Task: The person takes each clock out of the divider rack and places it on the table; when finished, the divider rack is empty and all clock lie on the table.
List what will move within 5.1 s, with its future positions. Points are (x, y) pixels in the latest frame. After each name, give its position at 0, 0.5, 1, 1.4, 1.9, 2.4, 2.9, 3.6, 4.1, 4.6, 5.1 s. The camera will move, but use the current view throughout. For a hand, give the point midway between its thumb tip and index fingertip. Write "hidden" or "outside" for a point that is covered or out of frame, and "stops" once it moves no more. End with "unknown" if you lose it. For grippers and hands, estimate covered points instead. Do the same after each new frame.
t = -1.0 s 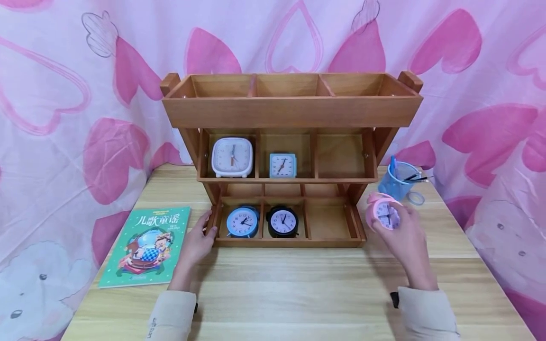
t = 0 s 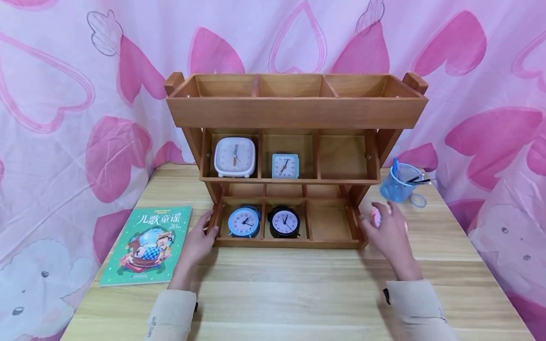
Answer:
black round alarm clock: (284, 223) (284, 223) (283, 221) (299, 212) (411, 217) (426, 232) stops
blue round alarm clock: (244, 223) (244, 223) (244, 223) (244, 223) (244, 223) (244, 223) (244, 223) (244, 223) (243, 221) (243, 216) (286, 216)
right hand: (370, 212) (290, 221) (276, 223) (296, 213) (408, 213) (426, 226) (418, 216) (262, 216) (236, 221) (237, 217) (284, 216)

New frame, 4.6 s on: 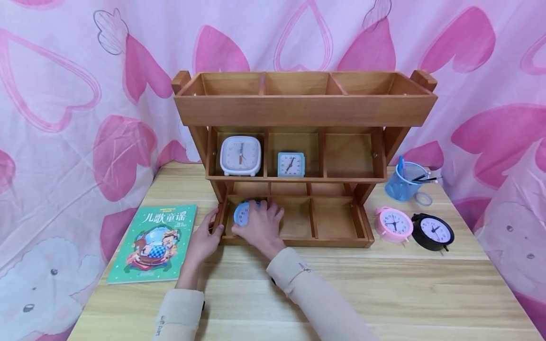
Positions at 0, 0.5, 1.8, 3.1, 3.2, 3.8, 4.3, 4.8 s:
blue round alarm clock: (248, 215) (292, 214) (462, 264) (471, 267) stops
small teal square clock: (291, 165) (291, 165) (291, 165) (291, 165) (291, 164) (354, 170) (403, 254) (404, 256)
right hand: (242, 216) (290, 215) (466, 252) (301, 158) (301, 158) (371, 161) (416, 246) (420, 248)

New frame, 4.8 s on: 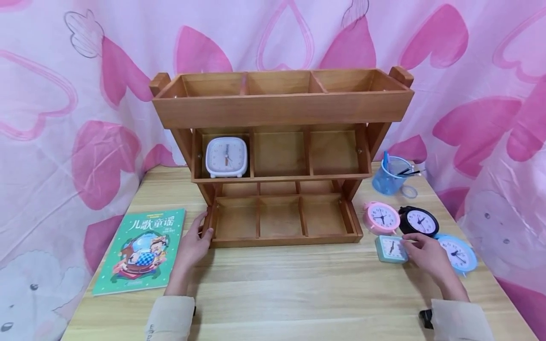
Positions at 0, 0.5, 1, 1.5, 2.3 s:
white square alarm clock: (226, 157) (226, 157) (226, 157) (227, 156) (254, 166)
right hand: (406, 240) (341, 186) (234, 148) (227, 146) (266, 150)

